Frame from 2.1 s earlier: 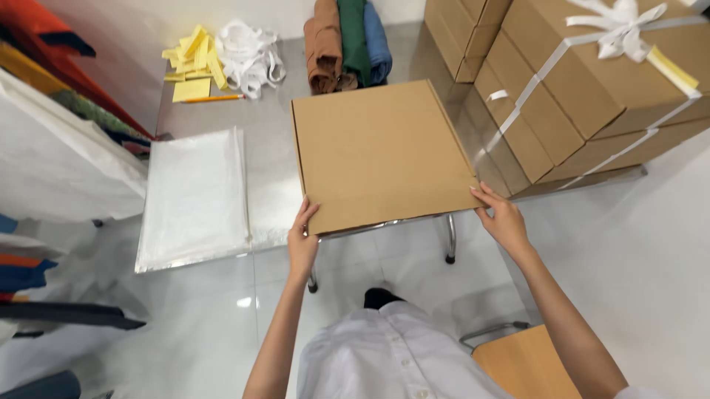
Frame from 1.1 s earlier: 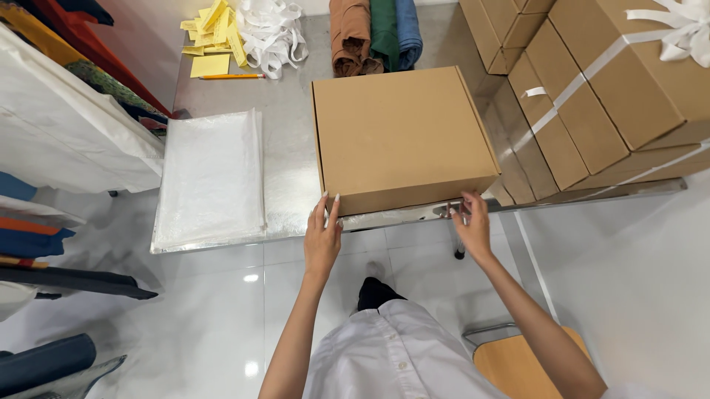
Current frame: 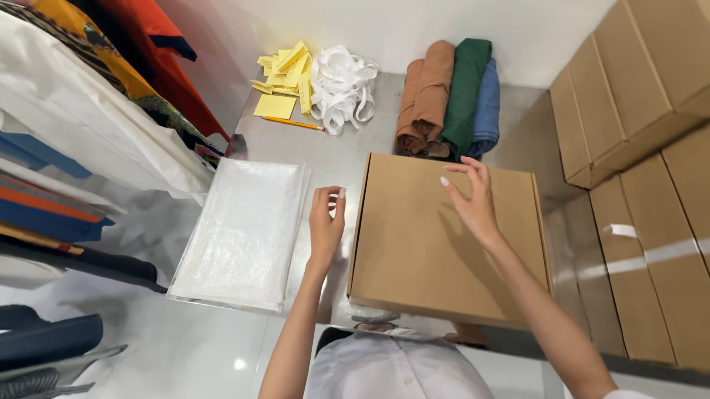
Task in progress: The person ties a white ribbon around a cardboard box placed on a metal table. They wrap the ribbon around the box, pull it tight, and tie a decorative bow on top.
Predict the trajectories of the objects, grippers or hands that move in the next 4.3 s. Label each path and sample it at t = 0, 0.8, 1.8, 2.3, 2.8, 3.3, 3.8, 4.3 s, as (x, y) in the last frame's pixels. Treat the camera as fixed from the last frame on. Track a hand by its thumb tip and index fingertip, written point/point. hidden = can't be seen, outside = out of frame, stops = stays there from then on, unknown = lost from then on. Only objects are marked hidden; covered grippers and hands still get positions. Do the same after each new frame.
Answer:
long white ribbon: hidden (335, 117) (377, 162) (391, 164) (395, 179) (414, 179) (470, 257) outside
left hand: (341, 195)/(342, 191) (319, 132)/(322, 137) (359, 127)/(366, 130) (369, 141)/(389, 158) (409, 138)/(418, 143) (350, 179)/(351, 180) (377, 222)/(388, 219) outside
right hand: (444, 184)/(449, 169) (349, 124)/(345, 117) (385, 150)/(386, 154) (391, 113)/(386, 111) (412, 136)/(402, 164) (497, 152)/(489, 148) (552, 242)/(546, 232) outside

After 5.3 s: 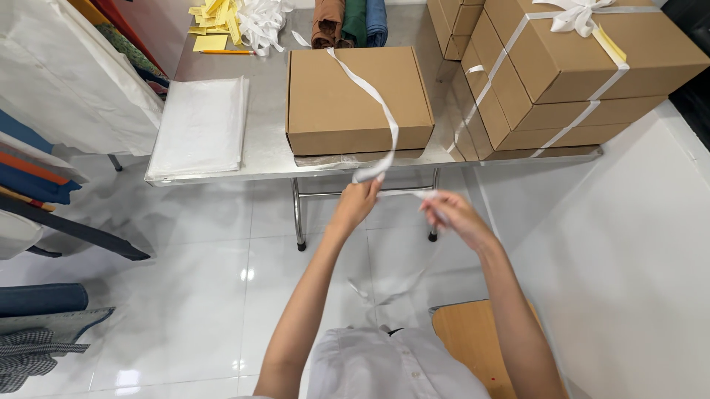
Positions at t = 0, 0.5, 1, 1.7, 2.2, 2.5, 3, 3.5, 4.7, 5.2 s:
long white ribbon: (399, 193) (414, 214) (438, 181) (417, 209) (406, 200) (404, 201) (393, 171) (375, 137) (357, 92) (358, 93)
left hand: (383, 178)/(381, 195) (288, 262)/(287, 289) (311, 228)/(308, 229) (406, 206)/(405, 216) (401, 201)/(399, 209) (399, 198)/(398, 208) (322, 172)/(323, 185) (313, 132)/(311, 143) (290, 95)/(284, 89) (275, 95)/(275, 92)
right hand: (428, 199)/(422, 206) (510, 150)/(501, 154) (449, 172)/(442, 181) (435, 204)/(435, 214) (414, 191)/(402, 190) (410, 192)/(412, 201) (457, 158)/(463, 164) (440, 126)/(451, 130) (426, 97)/(428, 92) (434, 94)/(435, 83)

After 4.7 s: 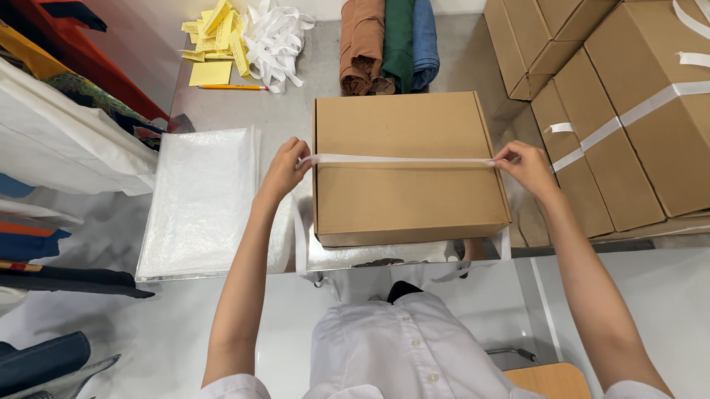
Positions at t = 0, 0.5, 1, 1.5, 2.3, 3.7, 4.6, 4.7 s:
flat brown cardboard box: (406, 166) (406, 166) (406, 166) (406, 166) (406, 166) (406, 166) (408, 100) (408, 92)
long white ribbon: (402, 161) (403, 161) (402, 157) (402, 163) (401, 164) (396, 163) (316, 198) (323, 191)
left hand: (314, 164)/(307, 158) (295, 164)/(295, 165) (310, 160)/(297, 159) (315, 160)/(305, 171) (311, 161)/(306, 172) (308, 180)/(307, 184) (296, 149)/(299, 152) (299, 146)/(303, 143)
right hand: (491, 166)/(495, 160) (501, 158)/(505, 146) (493, 161)/(487, 151) (493, 159)/(497, 158) (491, 157)/(491, 167) (489, 177)/(487, 175) (498, 137)/(494, 136) (491, 131)/(487, 131)

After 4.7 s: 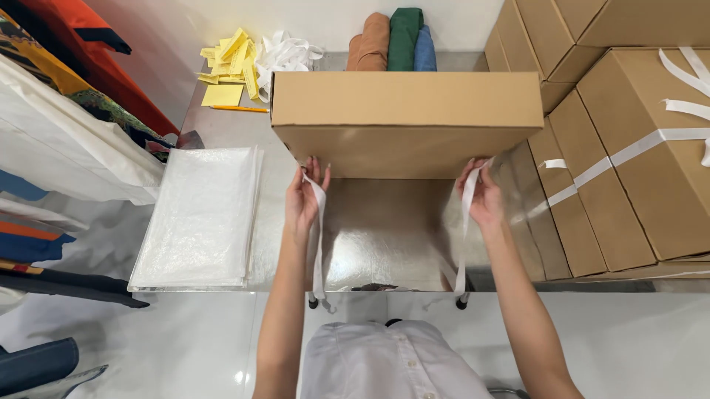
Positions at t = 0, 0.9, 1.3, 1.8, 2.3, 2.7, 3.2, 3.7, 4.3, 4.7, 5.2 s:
flat brown cardboard box: (405, 122) (399, 119) (401, 121) (402, 122) (400, 119) (399, 119) (394, 109) (396, 107) (408, 106) stops
long white ribbon: (321, 211) (342, 191) (348, 185) (372, 173) (377, 175) (382, 179) (385, 181) (393, 160) (417, 149) (417, 153) (408, 155)
left hand: (301, 166)/(305, 164) (325, 163)/(327, 164) (341, 166)/(338, 168) (386, 161)/(388, 171) (384, 165)/(383, 175) (381, 163)/(384, 175) (379, 174)/(380, 169) (392, 153)/(396, 154) (416, 133)/(420, 140) (416, 137)/(422, 147) (411, 138)/(413, 147)
right hand: (485, 162)/(480, 162) (468, 159)/(461, 165) (457, 160)/(453, 162) (439, 165)/(438, 166) (440, 164)/(438, 164) (438, 164)/(436, 165) (443, 160)/(438, 164) (430, 147)/(425, 152) (428, 130)/(428, 143) (425, 134)/(430, 146) (422, 134)/(428, 146)

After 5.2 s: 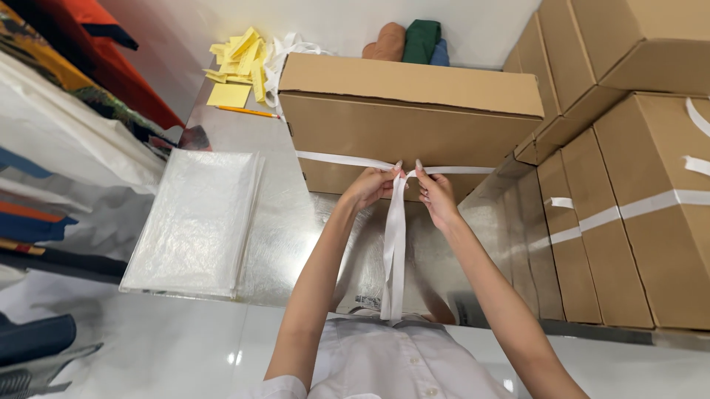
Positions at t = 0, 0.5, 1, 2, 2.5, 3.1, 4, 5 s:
long white ribbon: (399, 183) (389, 189) (395, 189) (397, 180) (396, 179) (403, 171) (411, 161) (411, 165)
left hand: (404, 165)/(407, 173) (400, 171)/(402, 178) (396, 174)/(397, 180) (400, 169)/(392, 169) (399, 169)/(403, 178) (401, 160)/(409, 163) (417, 146)/(412, 154) (412, 154)/(402, 160)
right hand: (414, 164)/(421, 177) (438, 179)/(437, 176) (414, 173)/(417, 172) (402, 162)/(405, 166) (404, 161)/(405, 165) (412, 161)/(416, 164) (426, 216)/(426, 220) (535, 308)/(538, 310)

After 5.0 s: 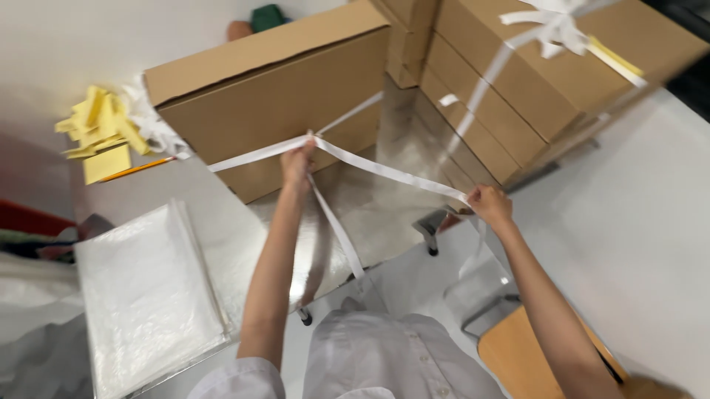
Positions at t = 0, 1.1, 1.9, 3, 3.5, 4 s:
long white ribbon: (321, 144) (314, 149) (315, 150) (329, 136) stops
left hand: (316, 134)/(312, 144) (312, 142)/(313, 149) (308, 149)/(310, 154) (328, 137)/(341, 134) (346, 134)/(338, 134) (324, 142)/(327, 133)
right hand: (469, 198)/(472, 198) (317, 147)/(322, 150) (319, 141)/(325, 145) (332, 129)/(338, 132) (334, 131)/(338, 132) (334, 122)/(338, 127)

